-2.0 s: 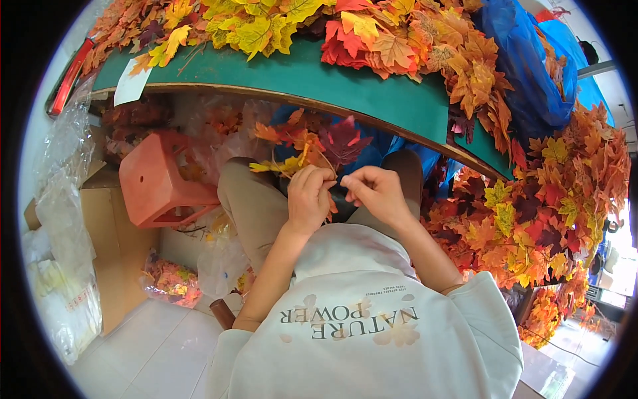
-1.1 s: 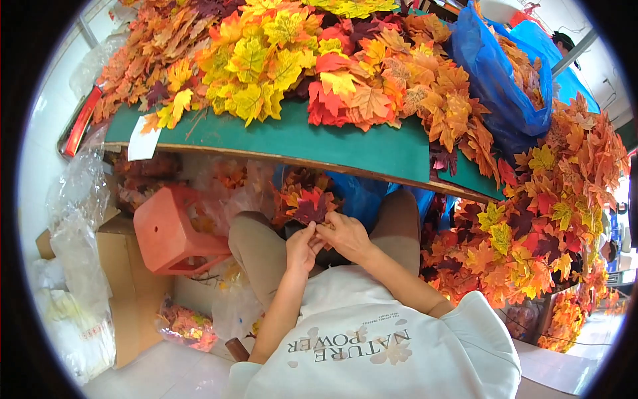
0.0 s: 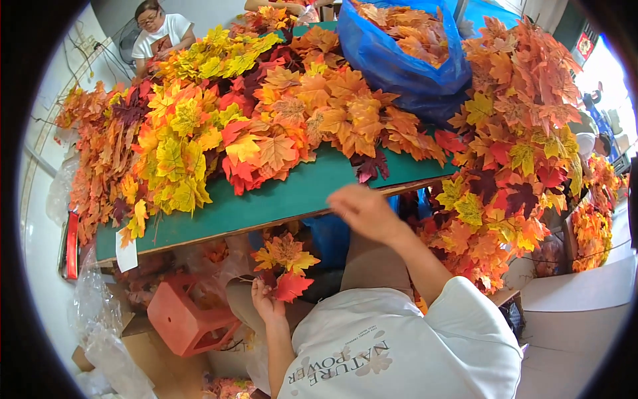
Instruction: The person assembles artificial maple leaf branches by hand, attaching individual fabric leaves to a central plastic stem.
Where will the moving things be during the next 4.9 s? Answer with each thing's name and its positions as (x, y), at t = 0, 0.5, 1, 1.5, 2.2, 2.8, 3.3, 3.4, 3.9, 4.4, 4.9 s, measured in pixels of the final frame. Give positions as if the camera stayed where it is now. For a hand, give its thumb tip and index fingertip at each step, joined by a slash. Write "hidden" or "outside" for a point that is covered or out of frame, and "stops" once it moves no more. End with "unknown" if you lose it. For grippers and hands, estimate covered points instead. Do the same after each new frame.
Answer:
artificial maple leaf branch: (284, 264) (283, 263) (283, 262) (286, 260) (288, 260) (267, 266) stops
orange maple leaf sprig: (357, 118) (356, 105) (369, 83) (348, 77) (327, 94) (264, 247) (275, 253) (275, 253) (275, 254) (278, 254) (283, 256)
left hand: (260, 279)/(257, 276) (260, 278)/(258, 277) (264, 275)/(261, 271) (269, 275)/(266, 271) (271, 273)/(269, 270) (275, 271)/(272, 266) (275, 272)/(271, 268) (275, 272)/(271, 268) (276, 272)/(272, 267) (278, 273)/(277, 268) (281, 271)/(278, 266)
right hand: (337, 205)/(336, 200) (348, 120)/(353, 116) (377, 88)/(371, 84) (346, 76)/(336, 77) (327, 107)/(323, 108) (273, 253)/(272, 241) (281, 259)/(283, 252) (281, 261)/(282, 253) (282, 260)/(282, 252) (286, 266)/(288, 260) (290, 264)/(292, 256)

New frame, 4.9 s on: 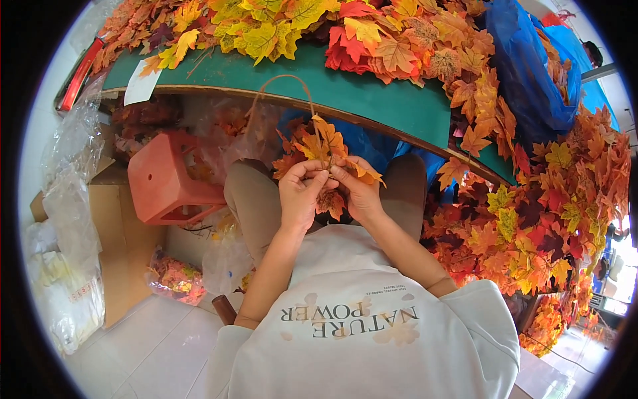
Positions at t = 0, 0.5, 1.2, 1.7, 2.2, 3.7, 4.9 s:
artificial maple leaf branch: (314, 163) (314, 164) (316, 164) (319, 163) (319, 161) (319, 178) (317, 171)
left hand: (325, 171)/(323, 163) (325, 173)/(325, 165) (325, 174)/(324, 167) (329, 174)/(328, 169) (333, 178)/(330, 169) (315, 173)/(316, 164) (317, 165)/(314, 154)
right hand: (336, 168)/(342, 161) (336, 172)/(342, 163) (334, 177)/(340, 172) (335, 177)/(338, 169) (339, 175)/(336, 167) (509, 75)/(516, 69) (360, 100)/(360, 97)

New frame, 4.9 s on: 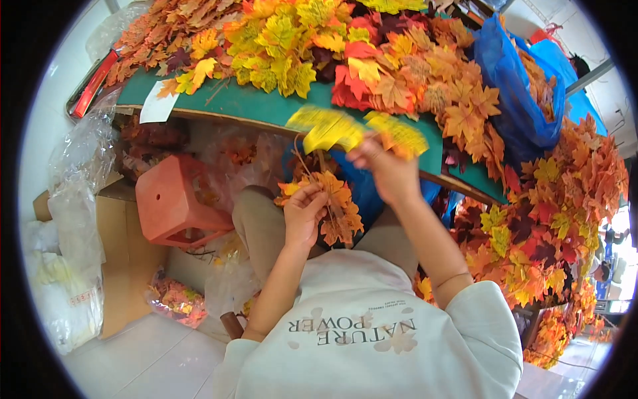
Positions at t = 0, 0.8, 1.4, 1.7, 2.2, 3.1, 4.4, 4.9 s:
artificial maple leaf branch: (324, 199) (328, 215) (324, 222) (328, 219) (327, 220) (327, 218) (332, 212) (335, 204)
yellow maple leaf sprig: (357, 132) (393, 185) (344, 212) (336, 174) (338, 176) (338, 185) (363, 195) (354, 208)
left hand: (324, 194)/(321, 185) (331, 203)/(326, 196) (323, 201)/(322, 197) (333, 204)/(329, 199) (332, 201)/(327, 195) (331, 200)/(326, 193) (318, 204)/(318, 198) (322, 207)/(321, 202)
right hand: (364, 136)/(363, 133) (416, 176)/(415, 170) (371, 205)/(376, 195) (339, 184)/(337, 188) (342, 186)/(338, 189) (339, 192)/(337, 188) (337, 199)/(337, 188) (341, 214)/(331, 200)

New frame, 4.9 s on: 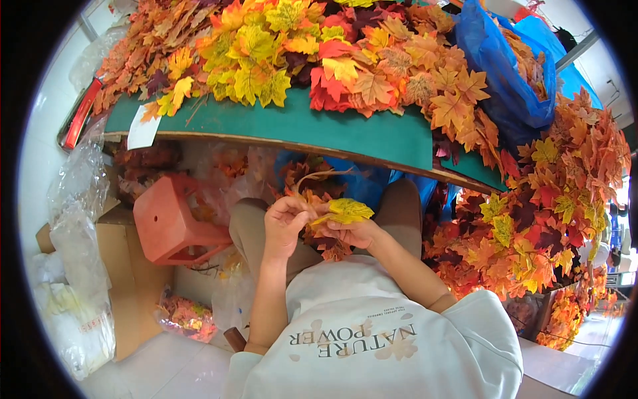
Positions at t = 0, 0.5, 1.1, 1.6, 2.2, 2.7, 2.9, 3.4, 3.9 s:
artificial maple leaf branch: (324, 209) (303, 193) (311, 206) (313, 213) (311, 219) (312, 219) (313, 220) stops
speckled peach maple leaf sprig: hidden (408, 71) (414, 67) (349, 152) (325, 181) (323, 181) (324, 180) (321, 181) (322, 187)
left hand: (309, 215)/(308, 210) (286, 199)/(282, 200) (293, 199)/(290, 197) (304, 200)/(299, 197) (312, 200)/(307, 195) (312, 201)/(307, 196) stops
right hand: (332, 219)/(321, 206) (373, 157)/(369, 151) (408, 52)/(407, 49) (338, 164)/(338, 163) (328, 188)/(323, 183) (326, 190)/(322, 184) (325, 190)/(323, 183) (321, 196)/(323, 187) (319, 200)/(322, 192)

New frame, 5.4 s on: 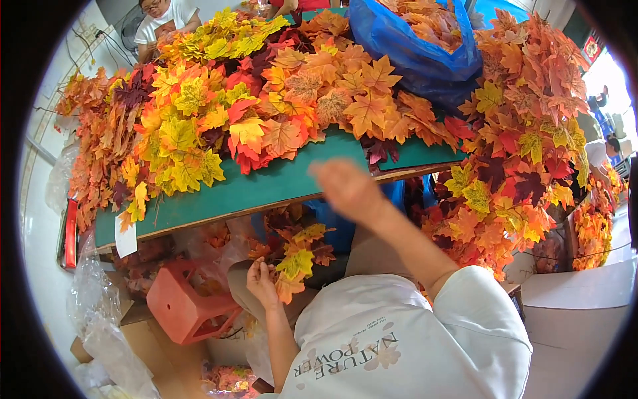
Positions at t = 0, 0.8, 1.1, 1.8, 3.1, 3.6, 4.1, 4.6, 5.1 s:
artificial maple leaf branch: (294, 254) (300, 263) (301, 261) (305, 261) (308, 261) stops
broad orange maple leaf pair: (373, 98) (386, 97) (326, 89) (309, 99) stops
bunch of orange and peach leaves: (419, 120) (419, 120) (419, 120) hidden (399, 121) (396, 103) (455, 113) (421, 114) (423, 123)
left hand: (262, 263)/(260, 258) (270, 265)/(266, 262) (272, 266)/(267, 263) (279, 266)/(273, 262) (285, 264)/(279, 260) stops
right hand: (325, 186)/(318, 176) (392, 97)/(387, 92) (347, 88)/(348, 81) (407, 120)/(399, 111) (404, 122)/(394, 106) (417, 108)/(407, 99) (457, 116)/(461, 114) (422, 111)/(432, 114) (420, 148)/(416, 138)

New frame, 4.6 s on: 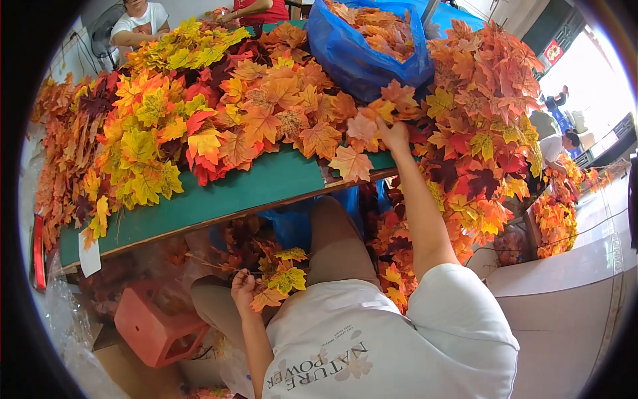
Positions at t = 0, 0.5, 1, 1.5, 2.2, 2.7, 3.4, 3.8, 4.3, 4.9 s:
artificial maple leaf branch: (271, 267) (272, 270) (261, 276) (258, 285) (259, 286) (260, 286) (267, 280) (277, 273) (256, 269) (264, 264)
golden orange maple leaf sprig: hidden hidden (349, 154) (248, 247) (252, 250) (253, 252) (262, 255) (271, 257) (258, 260) hidden
left hand: (251, 275)/(245, 270) (249, 276)/(243, 270) (247, 269)/(243, 263) (248, 268)/(242, 263) (252, 268)/(246, 262) (253, 268)/(249, 262) (261, 270)/(252, 262) (265, 273)/(264, 268) (246, 269)/(242, 264) (245, 269)/(242, 266)
right hand: (378, 119)/(387, 121) (375, 154)/(371, 144) (349, 169)/(342, 161) (252, 253)/(250, 245) (256, 252)/(256, 247) (256, 257)/(257, 250) (263, 264)/(261, 257) (268, 271)/(264, 263) (265, 267)/(261, 265) (278, 110)/(267, 104)

